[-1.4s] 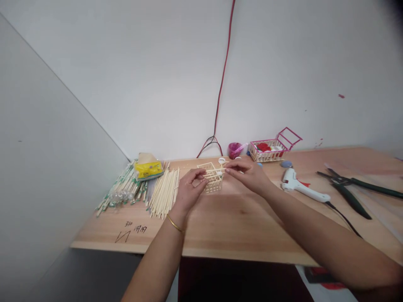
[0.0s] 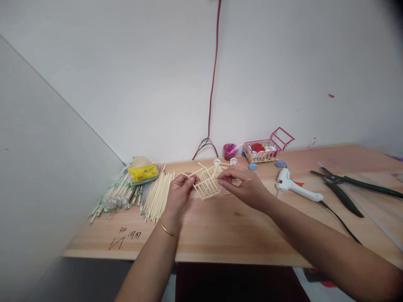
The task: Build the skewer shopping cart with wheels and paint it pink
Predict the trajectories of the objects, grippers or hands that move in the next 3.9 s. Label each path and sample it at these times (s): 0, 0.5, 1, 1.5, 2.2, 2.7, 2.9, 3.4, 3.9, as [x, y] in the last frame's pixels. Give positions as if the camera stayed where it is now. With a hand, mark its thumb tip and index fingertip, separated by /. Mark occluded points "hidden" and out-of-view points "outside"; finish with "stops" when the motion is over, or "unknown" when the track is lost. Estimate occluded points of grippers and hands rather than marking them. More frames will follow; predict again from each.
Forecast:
white hot glue gun: [293, 185] [293, 185] [293, 185] [293, 185] [293, 185] [293, 185] [289, 184] [276, 181] [244, 191]
left hand: [195, 179]/[194, 179] [188, 175]/[186, 177] [187, 175]/[186, 178] [186, 172]/[187, 176] [192, 177]/[193, 179] [205, 186]/[205, 188] [205, 187]/[205, 187] stops
right hand: [221, 181]/[219, 182] [227, 178]/[226, 178] [230, 175]/[231, 179] [230, 180]/[230, 172] [259, 177]/[255, 174] [257, 185]/[252, 177] unknown

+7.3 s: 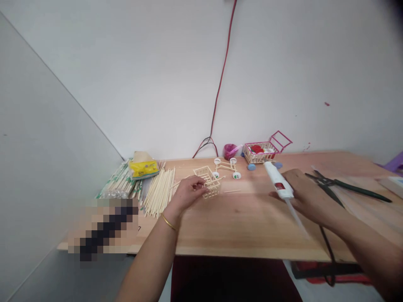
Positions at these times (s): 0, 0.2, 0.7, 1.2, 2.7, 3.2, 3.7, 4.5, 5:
short wooden skewer piece: [232, 191] [232, 191] [232, 191] [232, 179] [210, 182] [210, 181] [214, 180] stops
white hot glue gun: [279, 181] [291, 190] [292, 192] stops
left hand: [208, 189]/[206, 185] [208, 190]/[207, 187] [209, 190]/[208, 185] [208, 190]/[207, 186] [208, 189]/[208, 189] [208, 188]/[208, 189] [206, 187]/[206, 188] [208, 184]/[204, 173] [212, 182]/[216, 178]
right hand: [273, 192]/[280, 191] [293, 196]/[290, 192] [265, 187]/[259, 185] [242, 179]/[240, 181] [218, 177]/[218, 181] [217, 178]/[218, 180] [222, 184]/[218, 170] [221, 183]/[220, 183] [219, 184]/[218, 183]

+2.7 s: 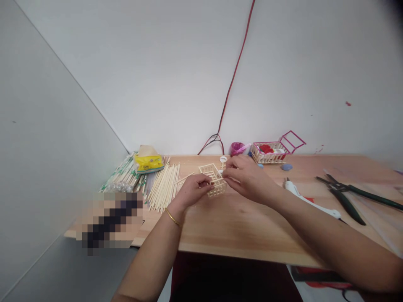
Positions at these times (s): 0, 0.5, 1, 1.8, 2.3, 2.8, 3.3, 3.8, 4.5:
left hand: [213, 187]/[213, 187] [213, 186]/[213, 187] [211, 185]/[211, 186] [214, 183]/[211, 171] [219, 180]/[224, 177] [219, 180]/[223, 178] [217, 183]/[209, 161] [213, 181]/[207, 176] [210, 179]/[207, 179]
right hand: [225, 176]/[225, 179] [224, 177]/[224, 179] [229, 183]/[225, 168] [228, 182]/[226, 182] stops

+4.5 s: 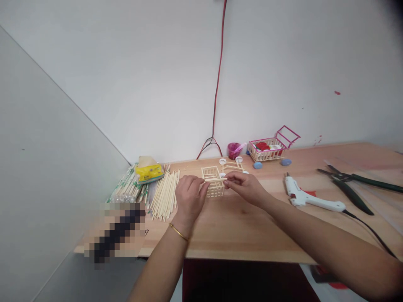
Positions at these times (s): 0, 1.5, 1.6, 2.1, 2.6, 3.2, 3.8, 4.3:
unpainted skewer cart basket: [212, 183] [214, 182] [215, 183] [214, 181] [218, 192] [216, 192] [203, 178] [209, 180]
short wooden skewer piece: [215, 180] [215, 179] [216, 179] [215, 179] [216, 167] [211, 167] [192, 162] [209, 175]
left hand: [208, 183]/[205, 182] [209, 183]/[205, 179] [209, 183]/[203, 174] [208, 186]/[209, 183] [208, 183]/[211, 181] [205, 180]/[206, 180] [190, 174]/[192, 171] [203, 179]/[205, 177]
right hand: [224, 183]/[223, 181] [224, 182]/[223, 181] [224, 183]/[224, 180] [224, 183]/[224, 182] [227, 175]/[228, 177] [226, 179]/[225, 178] [236, 166]/[235, 164] [242, 163]/[240, 162]

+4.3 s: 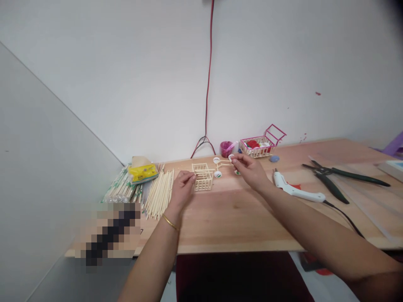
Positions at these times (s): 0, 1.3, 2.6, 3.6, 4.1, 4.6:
unpainted skewer cart basket: [202, 178] [197, 177] [200, 178] [211, 181] [215, 191] [218, 201]
short wooden skewer piece: [201, 174] [188, 175] [201, 175] [209, 167] [200, 178] [198, 179]
left hand: [196, 177]/[198, 176] [172, 172]/[172, 170] [196, 184]/[194, 180] [205, 185]/[205, 183] [201, 188]/[202, 185] [210, 187]/[209, 185]
right hand: [232, 161]/[231, 160] [230, 164]/[230, 165] [218, 179]/[216, 175] [222, 170]/[220, 165] [224, 173]/[222, 172] [222, 207]/[215, 176]

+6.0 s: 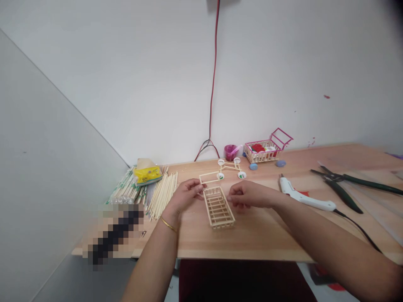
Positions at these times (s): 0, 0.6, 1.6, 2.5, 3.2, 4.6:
left hand: [204, 186]/[205, 186] [200, 180]/[202, 181] [201, 180]/[202, 181] [201, 180]/[202, 181] [201, 183]/[203, 181] [196, 177]/[199, 182]
right hand: [225, 200]/[233, 204] [223, 171]/[222, 171] [217, 175]/[218, 180] [215, 168]/[212, 167] [206, 174]/[205, 175] [217, 166]/[215, 169]

